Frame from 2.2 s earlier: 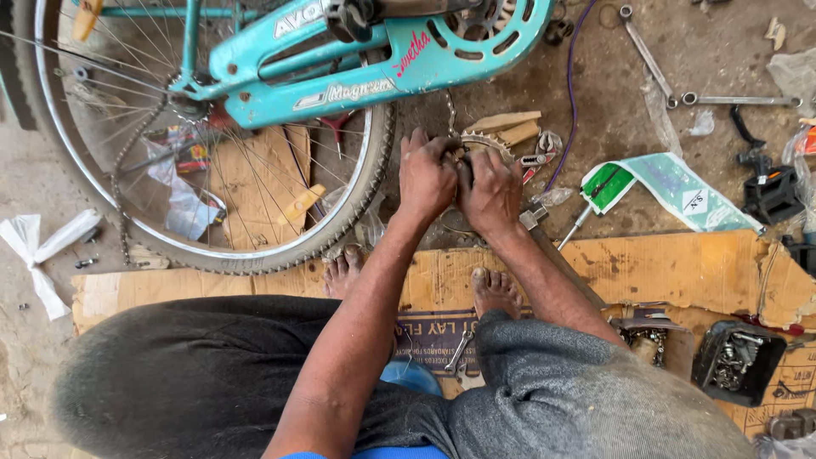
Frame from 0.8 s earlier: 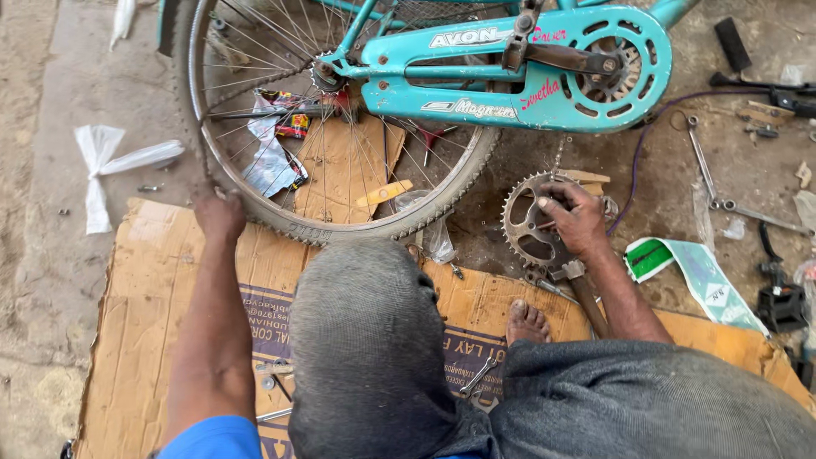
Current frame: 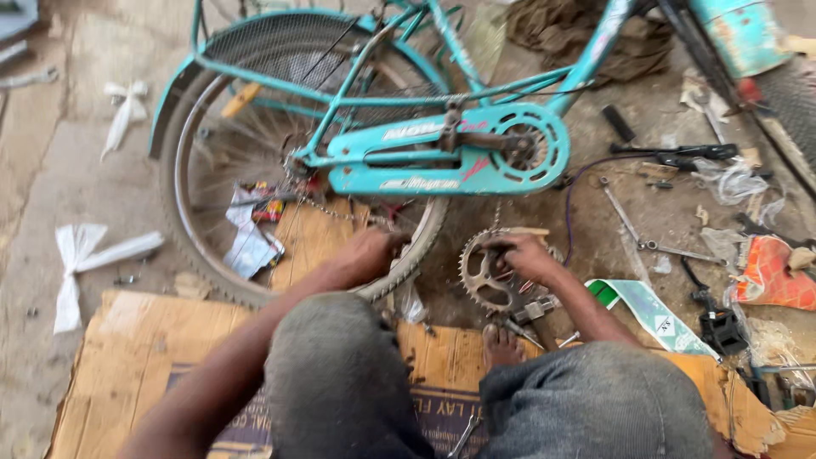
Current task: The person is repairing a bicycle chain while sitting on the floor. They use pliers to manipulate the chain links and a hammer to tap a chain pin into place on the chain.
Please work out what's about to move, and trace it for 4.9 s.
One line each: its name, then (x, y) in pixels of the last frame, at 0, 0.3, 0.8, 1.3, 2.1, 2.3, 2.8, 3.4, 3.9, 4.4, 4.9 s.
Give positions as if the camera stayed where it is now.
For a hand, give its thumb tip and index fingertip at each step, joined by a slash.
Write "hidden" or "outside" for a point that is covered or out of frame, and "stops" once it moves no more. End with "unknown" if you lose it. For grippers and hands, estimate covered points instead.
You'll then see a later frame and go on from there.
bicycle chain: (334, 213) (345, 190) (367, 197) (380, 185) (384, 186) (383, 187) (384, 191) (395, 196) (400, 193) stops
toothed metal sprocket stand: (497, 270) (498, 274) (478, 258) stops
left hand: (387, 250)/(409, 237) (424, 216)/(420, 218) (439, 235)/(435, 227) (458, 219)/(457, 211) (459, 213)/(456, 208) (457, 215)/(455, 208) (457, 214)/(457, 211) (457, 213)/(458, 208) (455, 207)/(457, 203) (457, 213)/(459, 211) (455, 211)/(458, 213)
right hand: (505, 256)/(485, 244) (497, 260)/(487, 249) (478, 230)/(458, 216) (472, 214)/(464, 204) (468, 206)/(465, 199) (468, 205)/(465, 199) (469, 206)/(465, 200) (472, 204)/(466, 197) (465, 204)/(460, 202) (468, 211)/(462, 206) (469, 208)/(466, 195)

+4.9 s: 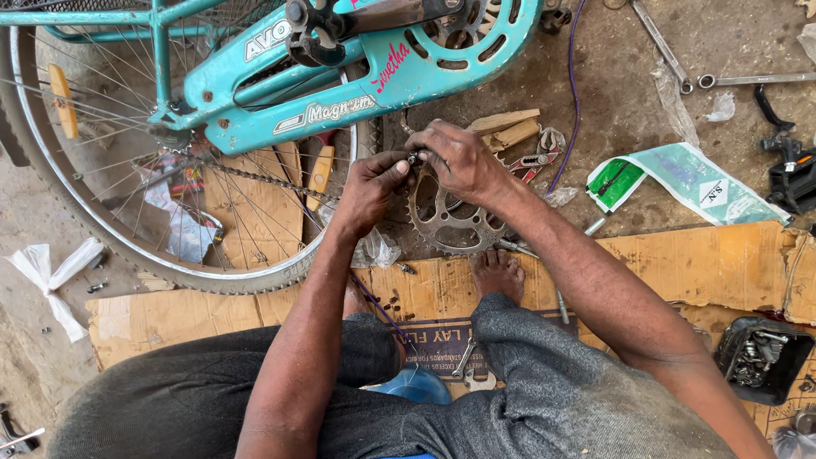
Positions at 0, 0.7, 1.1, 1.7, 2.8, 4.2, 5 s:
red-handled pliers: (533, 161) (533, 161) (533, 161) (537, 154) (563, 134) (563, 134) (573, 117)
right hand: (425, 155)/(413, 141) (421, 148)/(413, 141) (431, 144)/(419, 134) (542, 156)/(556, 149) (420, 148)/(395, 146) (447, 123)/(443, 113) (554, 127)/(588, 118)

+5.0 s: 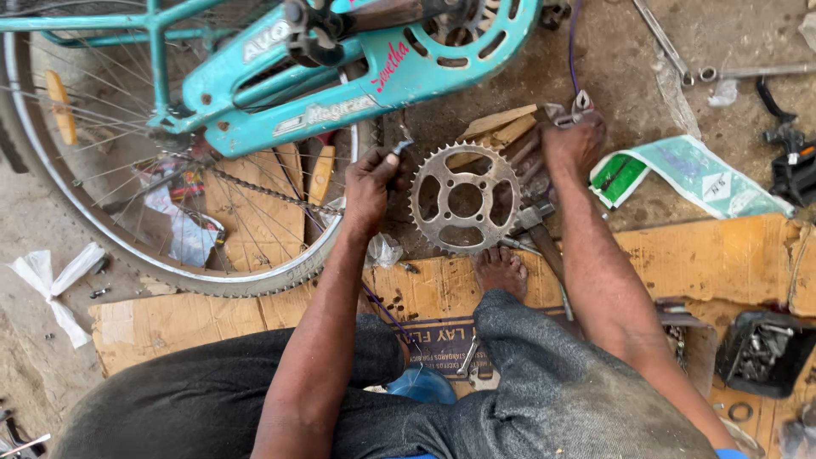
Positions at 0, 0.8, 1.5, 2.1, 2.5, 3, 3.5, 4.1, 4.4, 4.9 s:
bicycle chain: (310, 207) (289, 221) (274, 211) (292, 206) (294, 203) (294, 203) (303, 198) (296, 201) (281, 197) (279, 222)
red-handled pliers: (567, 120) (438, 297) (550, 234) (436, 200) (429, 203) (416, 205) (426, 211) (456, 205) (454, 209) (451, 228)
left hand: (395, 158)/(403, 159) (381, 168)/(389, 159) (380, 168)/(390, 156) (397, 161)/(404, 151) (400, 161)/(406, 148) (399, 161)/(397, 144) (415, 167)/(414, 145) (411, 164)/(412, 142) (400, 170)/(406, 156) (370, 192)/(369, 176)
right hand: (549, 129)/(583, 119) (451, 316)/(442, 298) (552, 255)/(552, 217) (484, 228)/(473, 174) (484, 230)/(479, 174) (471, 219)/(466, 167) (470, 226)/(471, 193) (506, 229)/(492, 178) (477, 220)/(493, 204) (364, 140)/(364, 129)

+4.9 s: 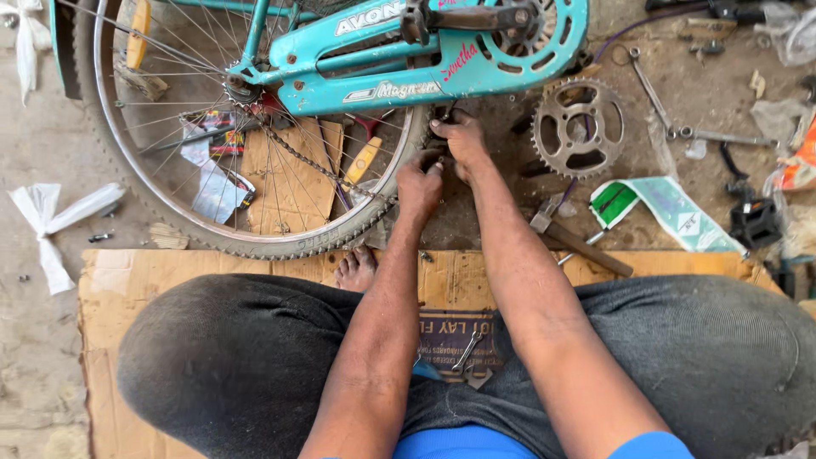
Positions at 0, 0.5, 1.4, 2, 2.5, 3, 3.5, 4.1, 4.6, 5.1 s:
bicycle chain: (342, 182) (350, 176) (359, 169) (362, 172) (362, 172) (361, 168) (355, 171) (361, 166) stops
red-handled pliers: (503, 205) (499, 220) (499, 220) (499, 220) (499, 220) (499, 220) (492, 195) (498, 185) (494, 168) (491, 162)
left hand: (440, 164)/(440, 152) (436, 154)/(435, 142) (446, 149)/(445, 144) (452, 152)/(455, 145) (451, 150)/(456, 146) (447, 150)/(450, 142) (442, 152)/(448, 142) (449, 148)/(452, 138) stops
right hand: (434, 125)/(435, 118) (462, 122)/(462, 123) (463, 124)/(462, 128) (463, 128)/(460, 131) (463, 133)/(460, 132) (470, 138)/(481, 139) (499, 217)/(507, 204) (510, 212)/(497, 188) (516, 193)/(506, 157) (520, 191)/(501, 146)

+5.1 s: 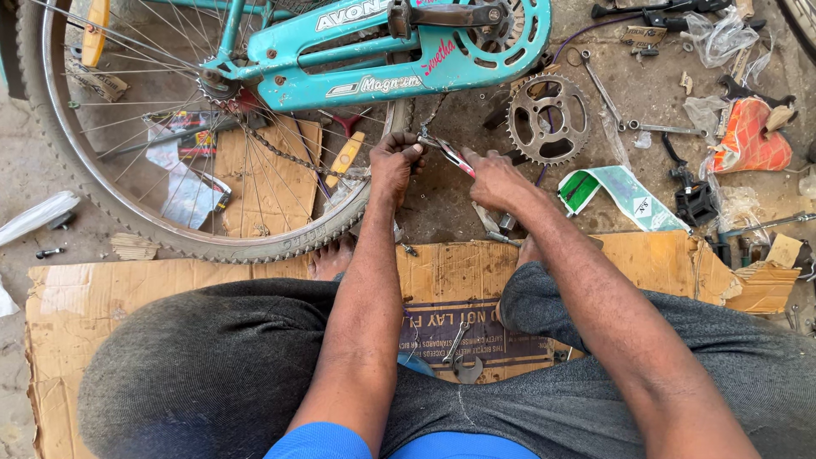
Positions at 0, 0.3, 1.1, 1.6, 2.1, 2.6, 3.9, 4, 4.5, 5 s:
red-handled pliers: (459, 161) (463, 157) (466, 172) (472, 212) (474, 220) (503, 194) (463, 144) (463, 141) (476, 141) (495, 159)
left hand: (419, 146)/(416, 139) (419, 146)/(417, 138) (421, 151)/(425, 136) (421, 153)/(422, 143) (410, 144)/(414, 144) (407, 149)/(410, 146) (418, 154)/(419, 159) (416, 154)/(420, 159) (413, 162)/(420, 154) (418, 164)/(406, 166)
right hand: (487, 189)/(466, 148) (486, 177)/(465, 142) (472, 203)/(467, 174) (473, 233)/(467, 210) (441, 235)/(466, 209) (449, 208)/(454, 193) (444, 195)/(447, 181) (444, 194)/(447, 183) (455, 189)/(456, 175) (461, 194)/(462, 176)

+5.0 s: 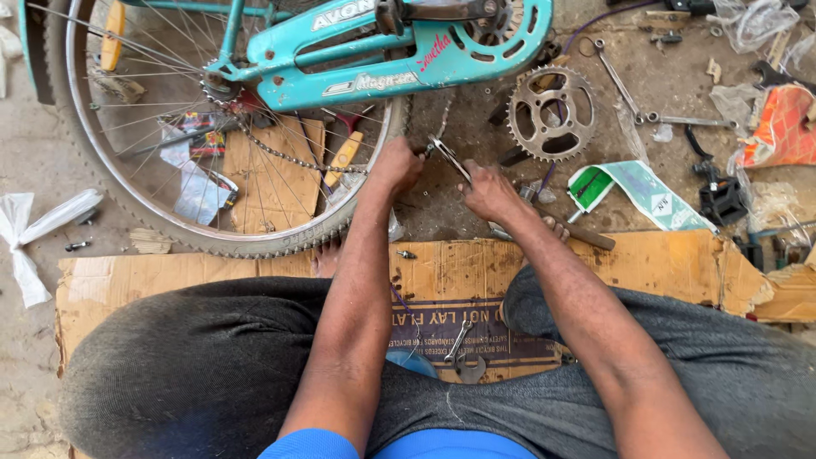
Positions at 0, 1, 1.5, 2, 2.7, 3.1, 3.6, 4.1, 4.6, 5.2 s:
bicycle chain: (331, 168) (330, 161) (336, 172) (336, 159) (340, 138) (335, 147) (334, 153) (340, 144) (341, 146) (349, 140)
toothed metal sprocket stand: (552, 112) (552, 112) (552, 112) (552, 112) (552, 112) (552, 112) (552, 112) (550, 100) (480, 143) (466, 142)
red-handled pliers: (455, 163) (439, 165) (449, 181) (453, 170) (458, 167) (457, 182) (463, 200) (440, 193) stops
left hand: (423, 156)/(411, 159) (419, 158)/(423, 152) (420, 164)/(427, 156) (425, 161)/(431, 151) (423, 157)/(423, 158) (426, 160)/(418, 162) (414, 156)/(417, 154) (420, 142)/(418, 141) (424, 146)/(427, 145) (440, 150)/(438, 145)
right hand: (467, 188)/(469, 169) (449, 192)/(456, 176) (444, 201)/(452, 189) (449, 187)/(454, 168) (459, 194)/(464, 188) (451, 193)/(454, 187) (474, 205)/(474, 208) (520, 153)/(536, 112) (463, 192)/(459, 175) (474, 125)/(475, 116)

